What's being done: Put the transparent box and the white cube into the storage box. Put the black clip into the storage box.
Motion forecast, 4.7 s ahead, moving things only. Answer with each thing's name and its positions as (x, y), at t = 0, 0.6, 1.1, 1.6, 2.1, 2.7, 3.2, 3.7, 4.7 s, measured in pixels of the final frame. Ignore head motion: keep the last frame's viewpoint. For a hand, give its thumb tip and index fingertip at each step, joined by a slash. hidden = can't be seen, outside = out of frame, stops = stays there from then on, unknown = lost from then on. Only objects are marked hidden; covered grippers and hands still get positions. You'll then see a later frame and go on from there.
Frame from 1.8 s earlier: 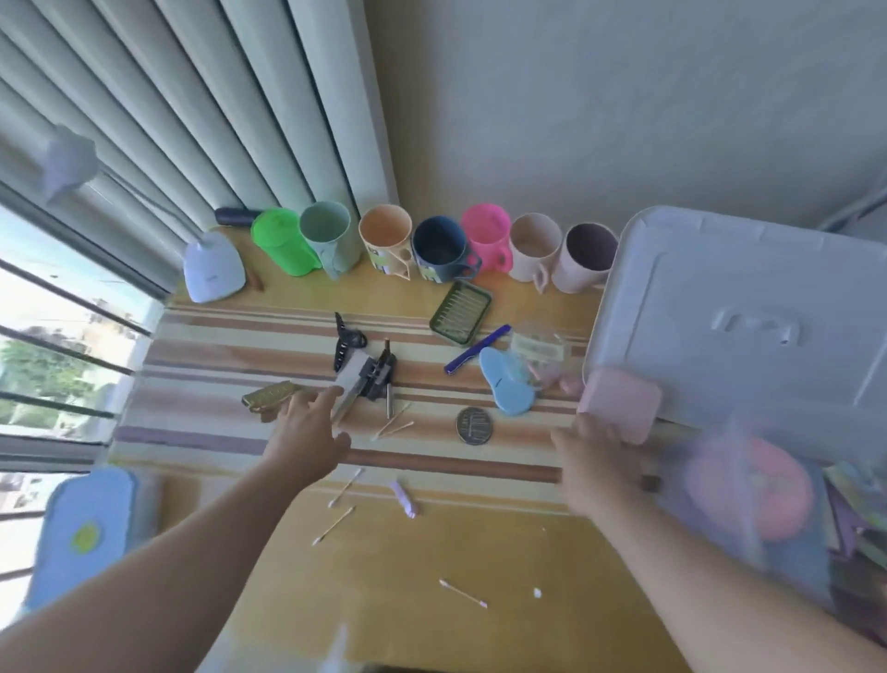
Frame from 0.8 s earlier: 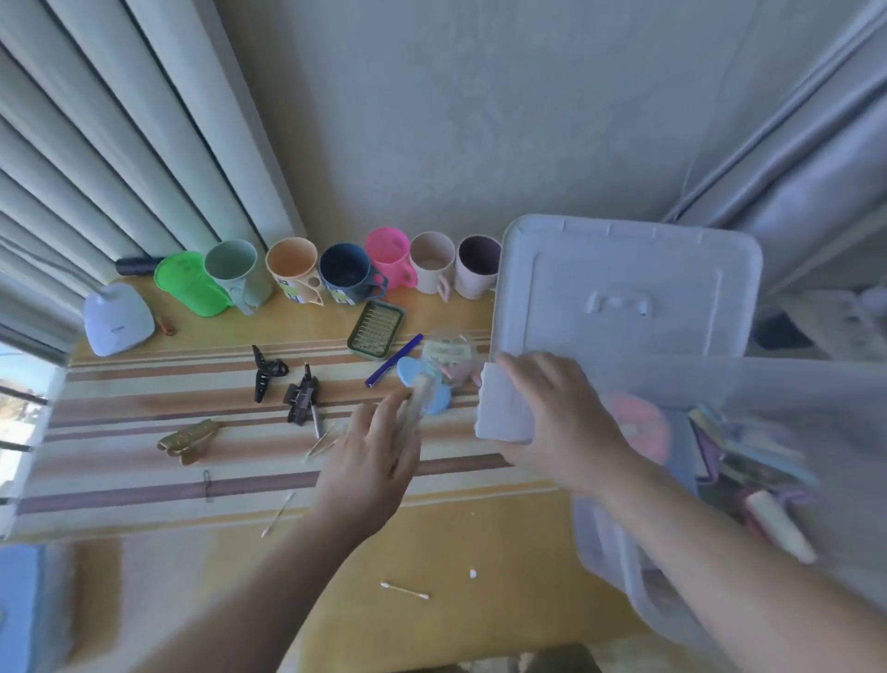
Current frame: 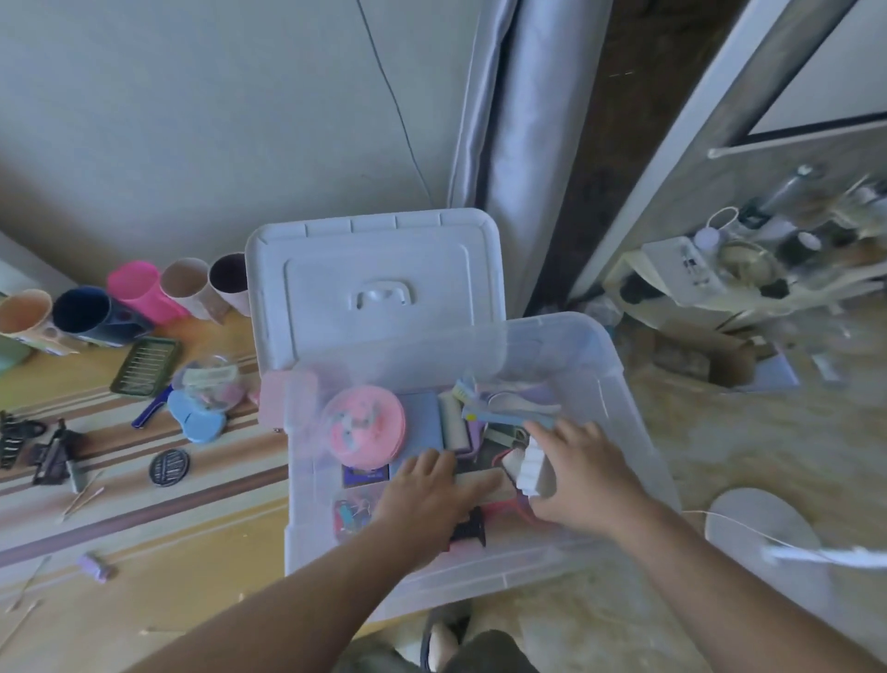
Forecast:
flat transparent box: (488, 490) (486, 493) (458, 495) stops
white lattice cube: (535, 469) (514, 433) (457, 436) (429, 403) stops
chunky black clip: (57, 455) (57, 455) (57, 455) (57, 455) (57, 455) (57, 455) (2, 514) outside (342, 470)
black claw hair clip: (17, 436) (17, 436) (17, 436) (17, 436) (17, 436) (17, 436) (17, 436) (49, 465) (504, 455)
left hand: (453, 519)/(494, 473) (469, 496)/(465, 489) (454, 470)/(428, 415) (376, 501)/(386, 473) (131, 517)/(138, 493) (23, 485)/(17, 438) outside outside (332, 498)/(347, 451)
right hand: (529, 503)/(525, 425) (520, 468)/(497, 391) (468, 468)/(457, 399) (439, 433)/(447, 387) (406, 422)/(397, 383) (165, 437)/(158, 412) (57, 455)/(34, 435) (54, 467)/(39, 474) (491, 481)/(494, 453)

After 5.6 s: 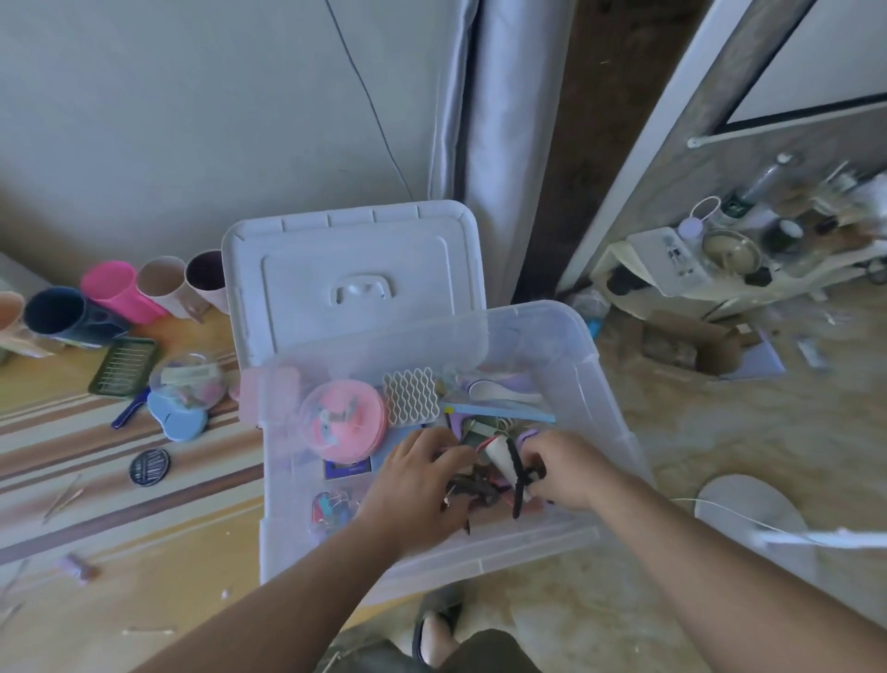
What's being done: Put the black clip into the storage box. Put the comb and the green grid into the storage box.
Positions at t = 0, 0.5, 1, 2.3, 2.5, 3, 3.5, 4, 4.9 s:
chunky black clip: (474, 488) (458, 447) stops
gold comb-like hair claw: outside outside outside outside outside outside outside outside (465, 506)
green grid tray: (123, 366) (123, 366) (123, 366) (123, 366) (123, 366) (123, 366) (125, 359) (84, 475) (507, 443)
left hand: (460, 501)/(471, 460) (397, 520)/(404, 468) (378, 527)/(383, 470) outside outside outside outside outside (449, 513)/(459, 489)
right hand: (539, 495)/(536, 479) (540, 491)/(533, 477) (512, 468)/(509, 457) (130, 492)/(116, 459) (100, 514)/(86, 485) (45, 479)/(22, 457) (82, 419)/(86, 393) (78, 516)/(58, 440) (522, 482)/(498, 396)

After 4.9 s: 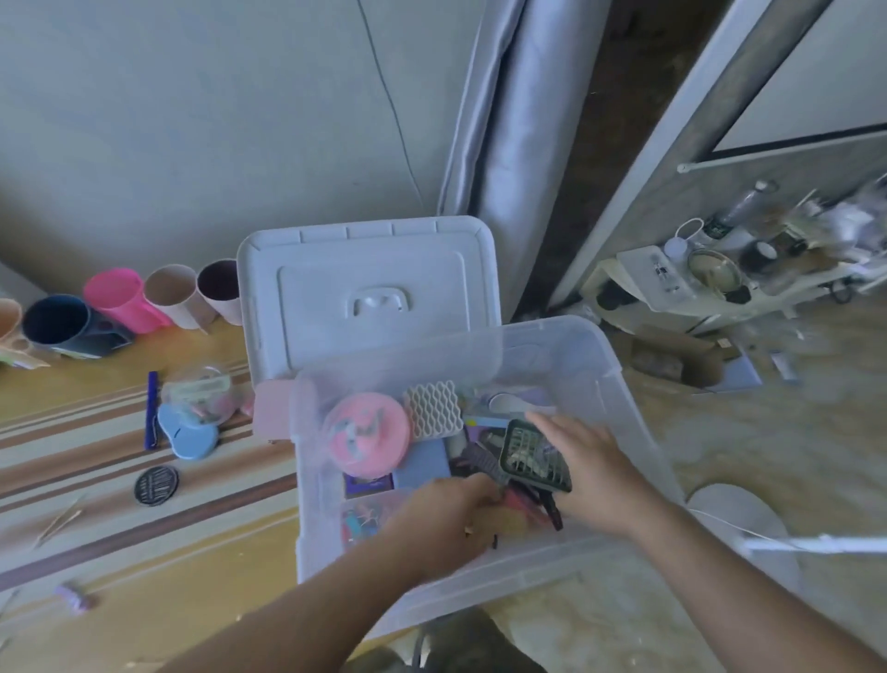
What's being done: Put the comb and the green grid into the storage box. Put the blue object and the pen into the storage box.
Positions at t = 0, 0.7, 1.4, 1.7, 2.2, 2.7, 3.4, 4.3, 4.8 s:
gold comb-like hair claw: (496, 520) (480, 541) stops
green grid tray: (535, 457) (521, 446) (534, 437) stops
blue pen: (151, 409) (151, 409) (151, 409) (151, 409) (151, 409) (143, 399) (185, 439) (296, 410) (521, 510)
round clear container: (200, 394) (200, 394) (200, 394) (200, 394) (195, 399) (196, 421) (216, 458) (423, 418) (568, 469)
left hand: (486, 528)/(492, 503) (459, 522)/(470, 501) (241, 470)/(229, 427) (118, 516)/(118, 464) (61, 528)/(71, 480) (131, 428)/(149, 393) (168, 493)/(178, 469) (273, 443)/(288, 418) (509, 518)/(497, 506)
right hand: (552, 495)/(528, 410) (569, 457)/(507, 407) (343, 427)/(317, 374) (219, 436)/(183, 398) (195, 425)/(162, 362) (186, 449)/(160, 381) (199, 491)/(168, 423) (404, 467)/(391, 372) (562, 507)/(551, 422)

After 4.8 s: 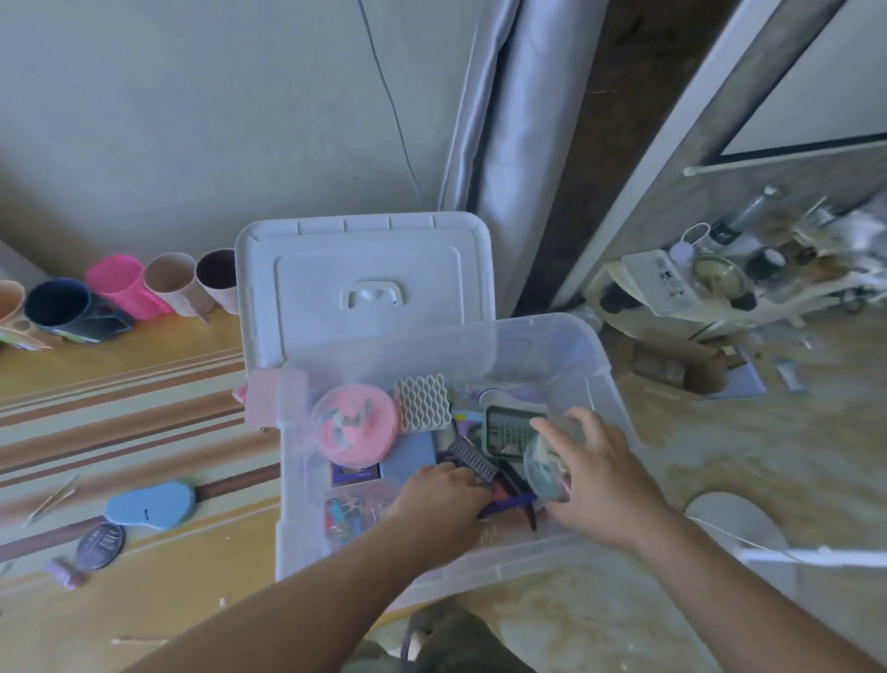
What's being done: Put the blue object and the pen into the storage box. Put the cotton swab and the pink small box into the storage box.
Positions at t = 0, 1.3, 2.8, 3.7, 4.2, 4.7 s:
round clear container: (554, 466) (480, 443) stops
light blue oval case: (150, 505) (150, 505) (123, 473) (433, 450) (379, 454) (344, 481)
round black needle case: (100, 545) (100, 545) (102, 500) (426, 531) (414, 531) hidden
left hand: (491, 512)/(481, 500) (188, 504)/(187, 465) (107, 521)/(111, 486) (412, 538)/(434, 494) (349, 528)/(366, 511) (155, 544)/(167, 522)
right hand: (544, 503)/(537, 417) (343, 442)/(334, 393) (128, 499)/(130, 445) (435, 482)/(434, 429) (386, 480)/(373, 431) (346, 508)/(339, 456)

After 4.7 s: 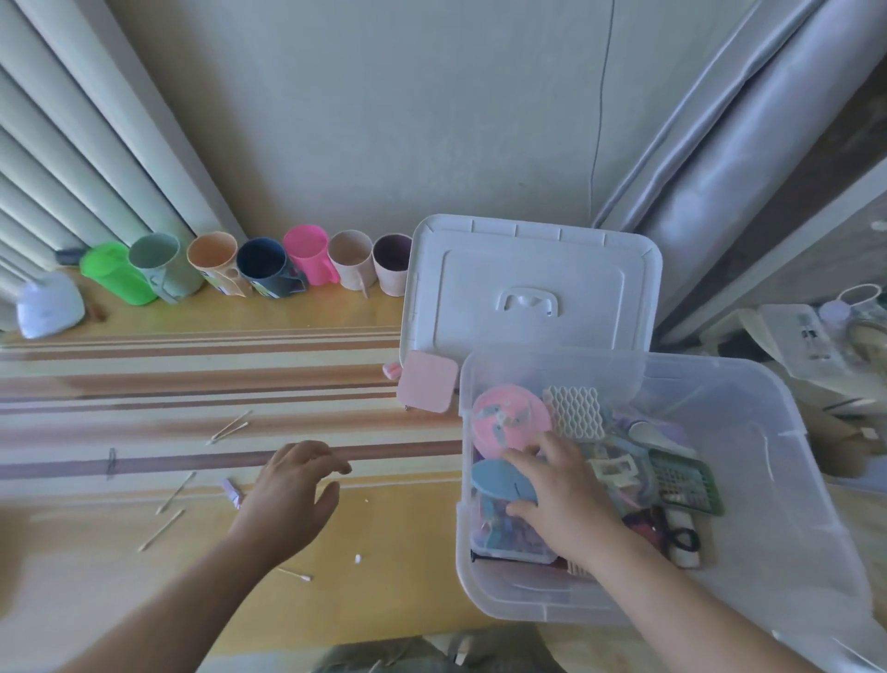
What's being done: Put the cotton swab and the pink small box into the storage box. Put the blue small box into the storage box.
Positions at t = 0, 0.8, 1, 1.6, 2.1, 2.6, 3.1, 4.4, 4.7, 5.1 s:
tiny pink box: (392, 370) hidden hidden hidden hidden hidden (456, 407) hidden hidden hidden
small purple clip: (233, 493) (233, 493) (233, 493) (233, 492) (244, 498) (296, 473) hidden (298, 483) stops
pair of cotton swabs: (230, 427) (230, 427) (230, 427) (204, 447) (172, 525) (171, 520) (358, 432) hidden hidden hidden
left hand: (332, 492)/(345, 476) (206, 442)/(215, 411) (214, 443)/(218, 416) (185, 456)/(181, 461) (152, 536)/(153, 544) (151, 538)/(143, 550) (350, 440)/(346, 449) (319, 478)/(326, 466) (241, 495)/(251, 471) (266, 490)/(286, 452)
right hand: (504, 507)/(501, 454) (383, 372)/(375, 371) (395, 371)/(383, 372) (232, 498)/(240, 495) (250, 490)/(252, 490) (301, 468)/(297, 474) (430, 422)/(459, 390) (503, 434)/(509, 404) (407, 379)/(407, 358) (409, 408)/(403, 359)

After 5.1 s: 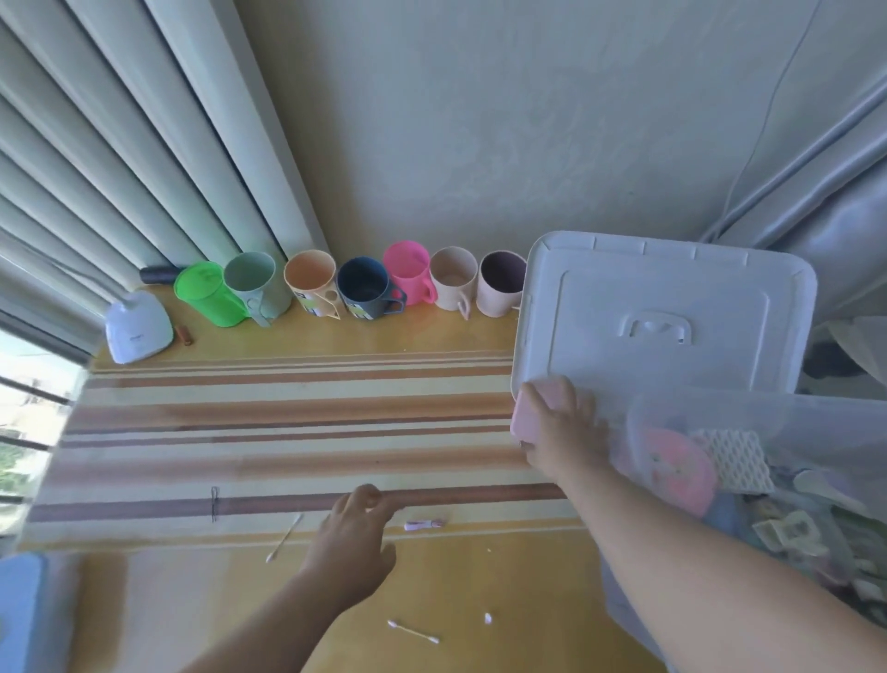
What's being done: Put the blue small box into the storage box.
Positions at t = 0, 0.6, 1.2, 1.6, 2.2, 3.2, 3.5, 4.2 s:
pink square box: (541, 411) (483, 526) (502, 532) stops
small purple clip: (423, 525) (423, 525) (423, 525) (388, 557) (389, 613) (490, 614) (473, 610) (461, 627)
cotton swab: (284, 537) (284, 537) (284, 537) (284, 537) (292, 538) (437, 565) (431, 570) (434, 559)
cotton swab: (413, 631) (413, 631) (413, 631) (413, 631) hidden hidden hidden (445, 621)
thin black hairpin: (215, 502) (215, 502) (215, 502) (224, 498) hidden (433, 575) (427, 579) (430, 572)
left hand: (391, 542)/(405, 497) (420, 519)/(430, 520) (323, 532)/(324, 522) (217, 503)/(216, 513) (289, 557)/(279, 554) (422, 577)/(431, 575) (416, 581)/(424, 576) (425, 583)/(435, 587)
right hand: (532, 447)/(524, 393) (489, 567)/(480, 483) (429, 578)/(397, 557) (412, 567)/(383, 556) (398, 600)/(410, 611) (501, 620)/(513, 629) (503, 612)/(491, 611) (462, 625)/(466, 635)

